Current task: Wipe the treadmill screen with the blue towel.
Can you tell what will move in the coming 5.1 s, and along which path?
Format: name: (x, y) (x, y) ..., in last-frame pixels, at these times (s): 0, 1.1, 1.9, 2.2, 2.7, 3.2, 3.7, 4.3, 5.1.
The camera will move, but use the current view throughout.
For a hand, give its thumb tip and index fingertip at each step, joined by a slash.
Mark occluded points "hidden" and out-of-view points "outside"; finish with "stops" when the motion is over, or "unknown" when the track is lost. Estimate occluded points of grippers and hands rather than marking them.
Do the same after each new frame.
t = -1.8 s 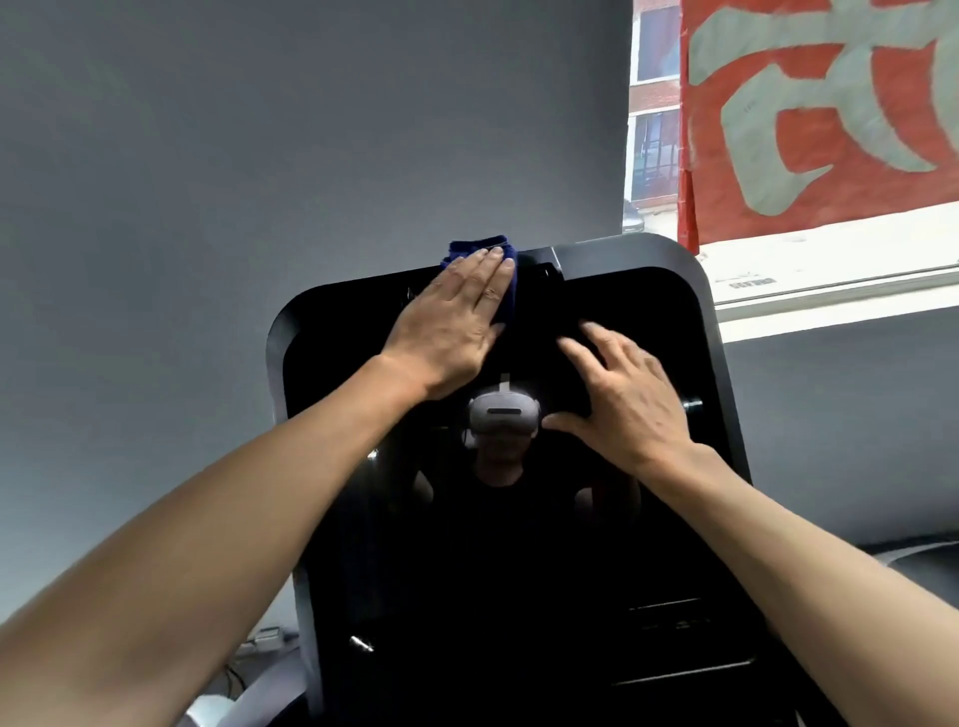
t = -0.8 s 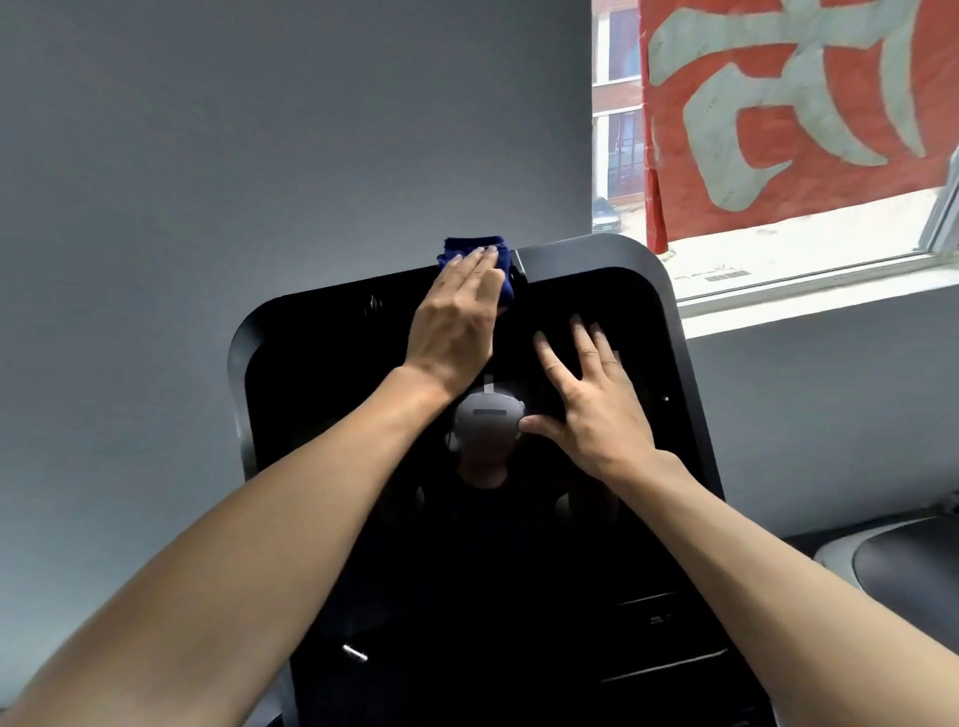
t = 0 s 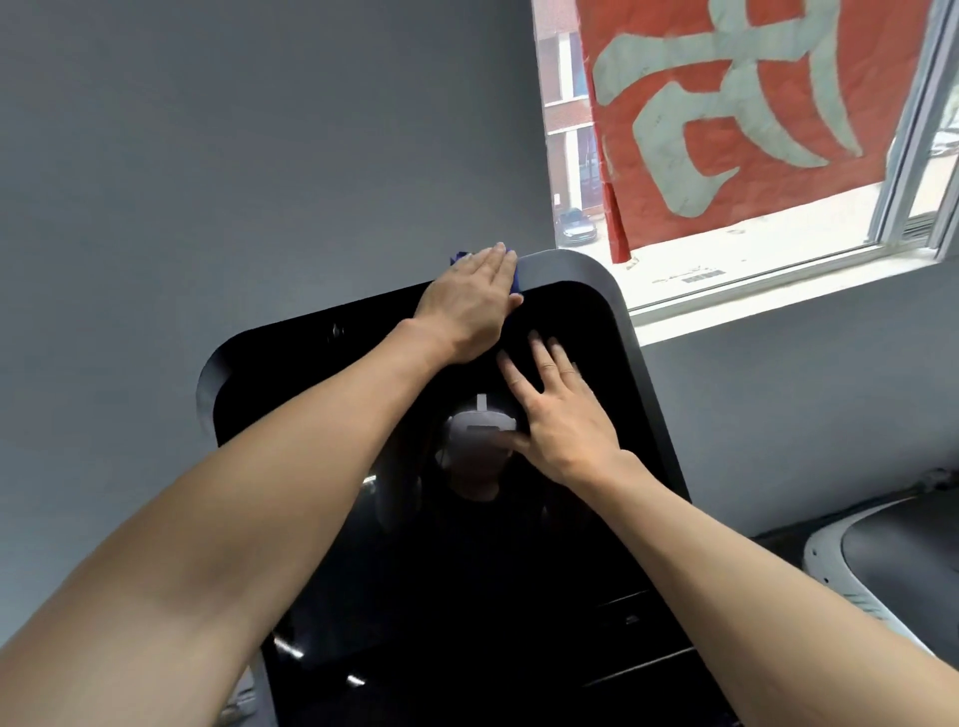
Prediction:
blue towel: (489, 267) (516, 264) (555, 270) (541, 253) (619, 298) (598, 294) (624, 379) (624, 383) (684, 570)
left hand: (511, 292)/(501, 251) (493, 321)/(468, 253) (498, 323)/(474, 259) (499, 325)/(469, 259) (501, 324)/(468, 259) (500, 324)/(468, 258) (499, 324)/(465, 255) (570, 371)/(560, 304) (569, 415)/(561, 351)
right hand: (488, 431)/(504, 345) (484, 301)/(494, 251) (517, 325)/(523, 270) (510, 311)/(517, 264) (547, 314)/(615, 289) (589, 307)/(615, 260) (627, 391)/(655, 359) (618, 392)/(648, 363) (684, 574)/(711, 535)

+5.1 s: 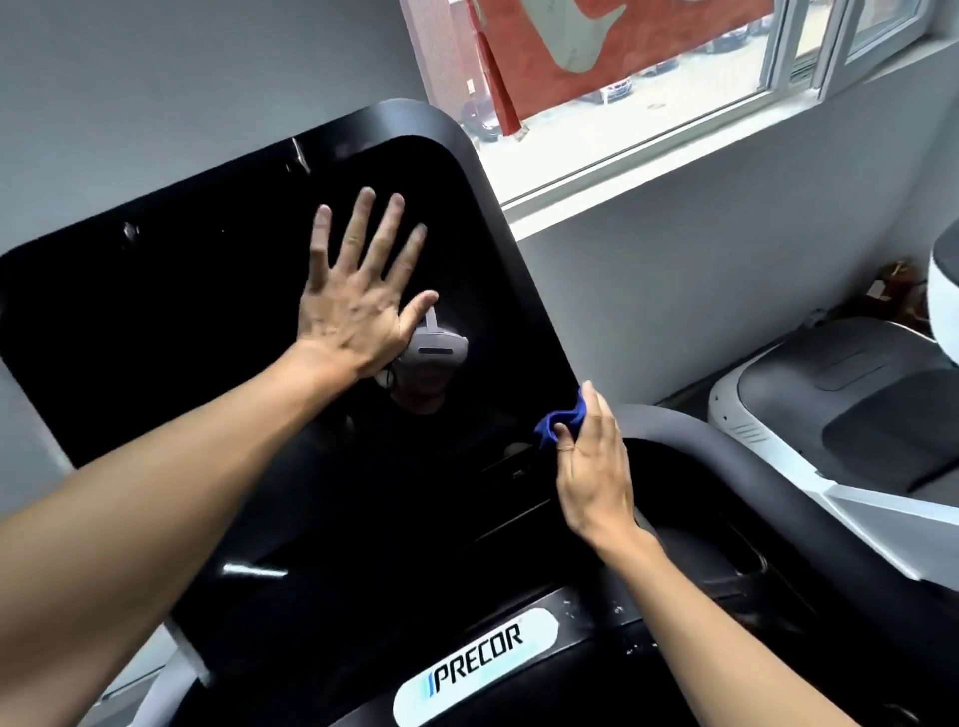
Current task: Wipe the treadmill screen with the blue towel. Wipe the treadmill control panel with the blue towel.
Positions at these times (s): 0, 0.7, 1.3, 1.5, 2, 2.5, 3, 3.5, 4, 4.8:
blue towel: (562, 421) (568, 431) (577, 449) (539, 374) (549, 405) (598, 500) (592, 572) (548, 591) (448, 649) outside
left hand: (430, 289)/(412, 220) (515, 496)/(489, 423) (527, 505)/(490, 423) (525, 504)/(487, 424) (525, 506)/(487, 425) (522, 511)/(492, 437) (463, 586)/(451, 521) (363, 719)/(353, 691) outside outside
right hand: (559, 424)/(587, 386) (569, 427)/(595, 406) (584, 445)/(603, 426) (548, 376)/(572, 359) (548, 402)/(583, 389) (599, 512)/(621, 464) (602, 603)/(591, 540) (559, 583)/(552, 580) (460, 637)/(431, 633) outside

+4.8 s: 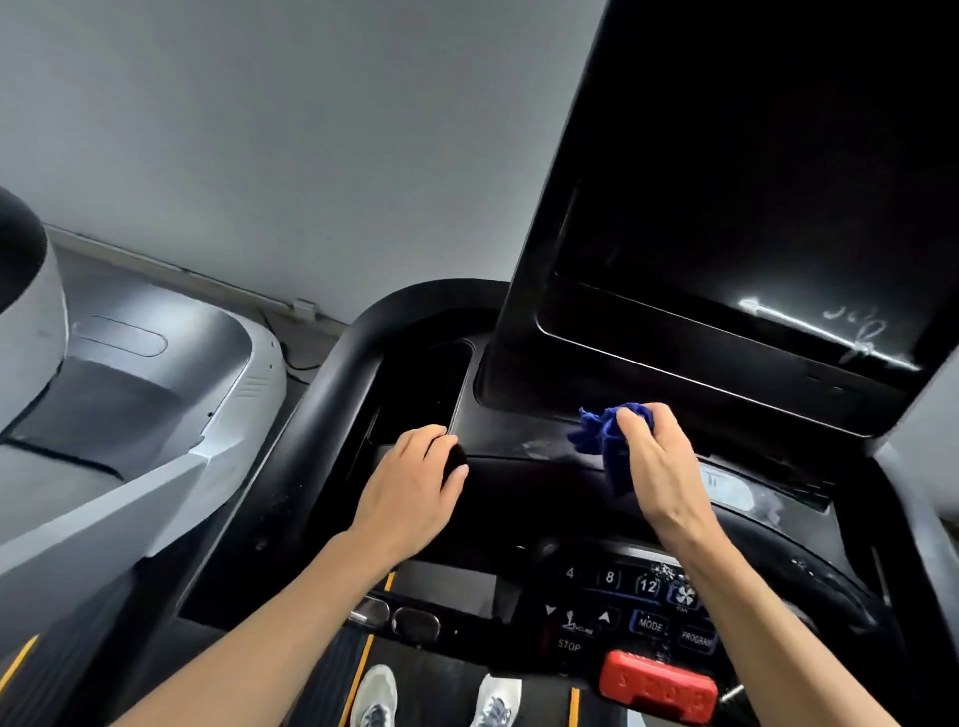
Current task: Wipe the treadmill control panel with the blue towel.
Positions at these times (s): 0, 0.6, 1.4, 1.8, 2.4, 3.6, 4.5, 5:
blue towel: (611, 438) (549, 411) (508, 387) (509, 387) (519, 381) (503, 380) (548, 404) (552, 409)
left hand: (461, 466)/(450, 439) (486, 436)/(471, 414) (488, 424)/(473, 400) (488, 423)/(472, 400) (488, 423)/(472, 400) (488, 426)/(476, 403) (484, 418)/(475, 388) (481, 416)/(478, 387)
right hand: (615, 410)/(607, 418) (570, 434)/(541, 410) (529, 411)/(496, 384) (528, 411)/(500, 383) (540, 402)/(514, 367) (541, 395)/(518, 361) (566, 416)/(534, 393) (568, 426)/(534, 401)

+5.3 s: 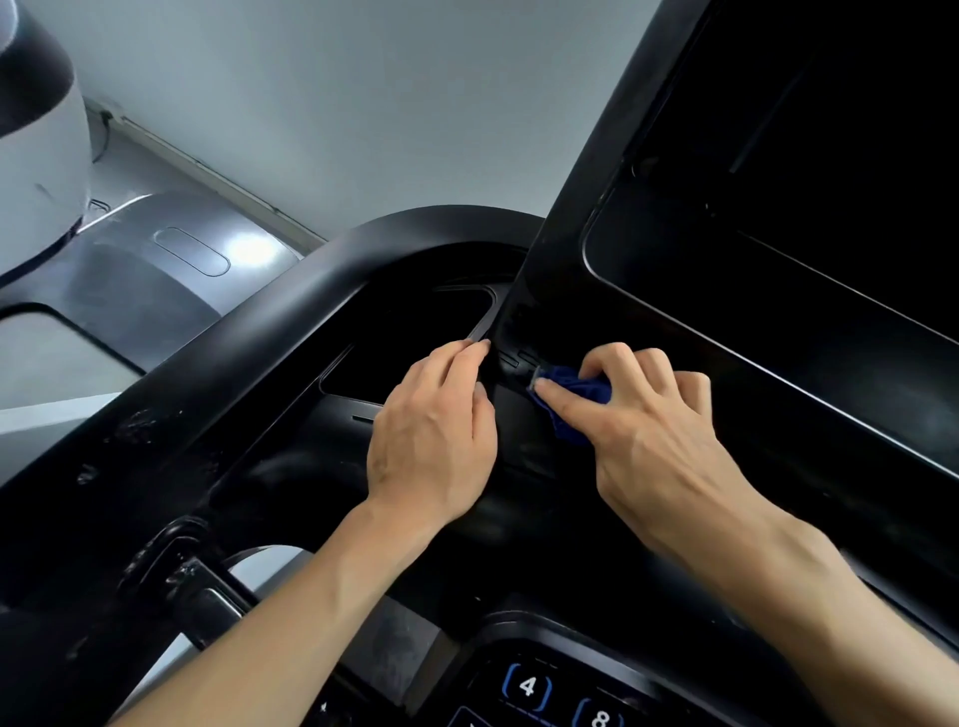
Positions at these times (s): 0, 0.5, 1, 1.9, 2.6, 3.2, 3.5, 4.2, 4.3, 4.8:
blue towel: (571, 399) (616, 413) (599, 415) (590, 395) (625, 392) (621, 397) (605, 410) (624, 395) (614, 384) (632, 404)
left hand: (472, 387)/(479, 346) (473, 389)/(481, 347) (474, 389)/(480, 348) (476, 393)/(480, 349) (474, 394)/(479, 349) (475, 393)/(480, 348) (477, 394)/(480, 350) (491, 385)/(508, 337) (504, 382)/(524, 332) (508, 386)/(531, 324)
right hand: (601, 429)/(552, 377) (648, 450)/(609, 380) (628, 437)/(586, 384) (623, 429)/(595, 399) (678, 464)/(607, 411) (664, 453)/(610, 410) (679, 461)/(581, 423) (681, 450)/(622, 385) (659, 438)/(610, 376) (693, 451)/(633, 386)

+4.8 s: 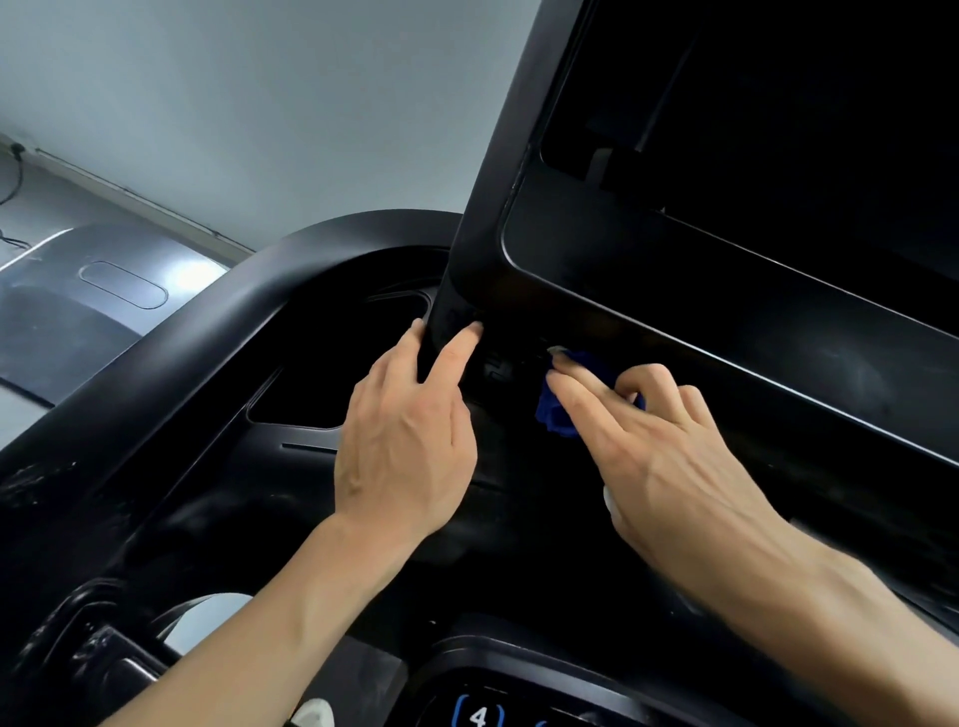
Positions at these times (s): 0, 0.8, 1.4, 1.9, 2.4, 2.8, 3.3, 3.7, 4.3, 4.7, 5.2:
blue towel: (569, 396) (523, 377) (614, 422) (612, 423) (628, 419) (593, 407) (616, 444) (631, 452) (677, 464) (707, 464) (669, 443)
left hand: (444, 391)/(463, 324) (443, 392)/(464, 326) (446, 392)/(479, 336) (491, 410)/(510, 370) (490, 411)/(510, 372) (491, 412)/(510, 369) (488, 411)/(511, 369) (492, 410)/(510, 368) (643, 511)/(616, 408) (635, 518)/(588, 428) (627, 518)/(579, 430)
right hand: (634, 438)/(571, 377) (571, 426)/(519, 380) (668, 478)/(600, 419) (681, 487)/(618, 419) (684, 493)/(624, 402) (658, 470)/(594, 397) (671, 500)/(599, 442) (678, 492)/(607, 446) (762, 523)/(694, 441) (774, 495)/(725, 425) (729, 484)/(686, 399)

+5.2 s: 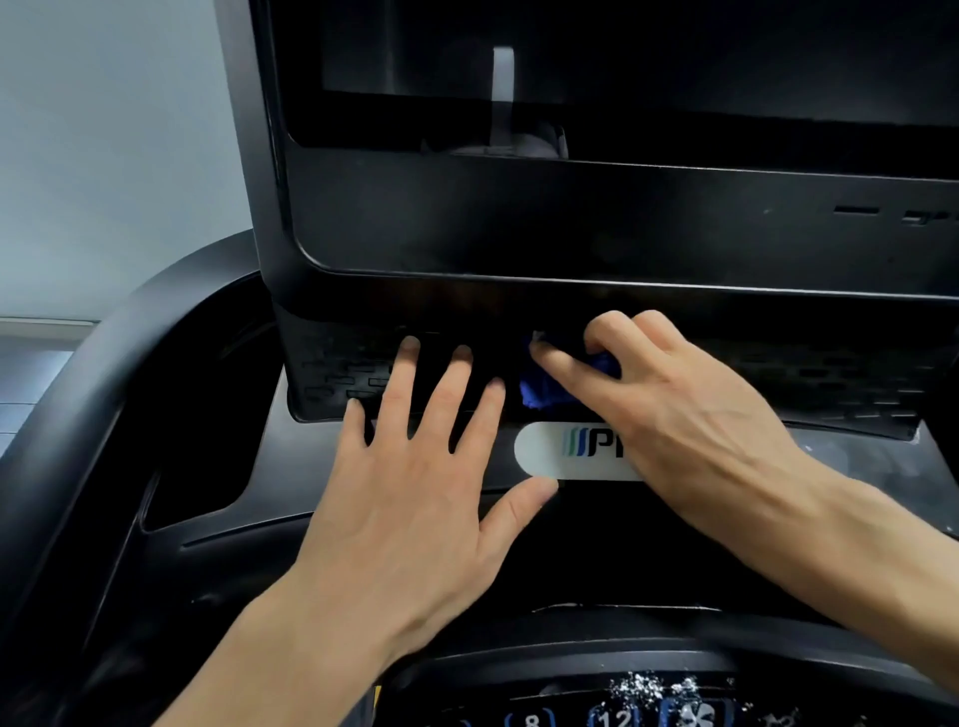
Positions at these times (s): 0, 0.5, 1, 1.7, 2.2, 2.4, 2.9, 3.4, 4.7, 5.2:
blue towel: (562, 378) (673, 399) (604, 400) (633, 403) (715, 406) (690, 405) (681, 465) (616, 453) (610, 360) (636, 354)
left hand: (537, 474)/(479, 399) (535, 476)/(477, 403) (540, 485)/(477, 402) (539, 484)/(478, 402) (530, 483)/(475, 401) (531, 484)/(479, 400) (505, 475)/(485, 391) (629, 452)/(590, 387) (622, 374)/(650, 356) (641, 373)/(691, 345)
right hand: (628, 395)/(563, 329) (750, 418)/(668, 357) (631, 412)/(552, 385) (624, 427)/(549, 384) (745, 448)/(668, 411) (651, 424)/(608, 428) (618, 420)/(571, 416) (679, 471)/(682, 442) (760, 422)/(754, 413) (753, 418)/(756, 405)

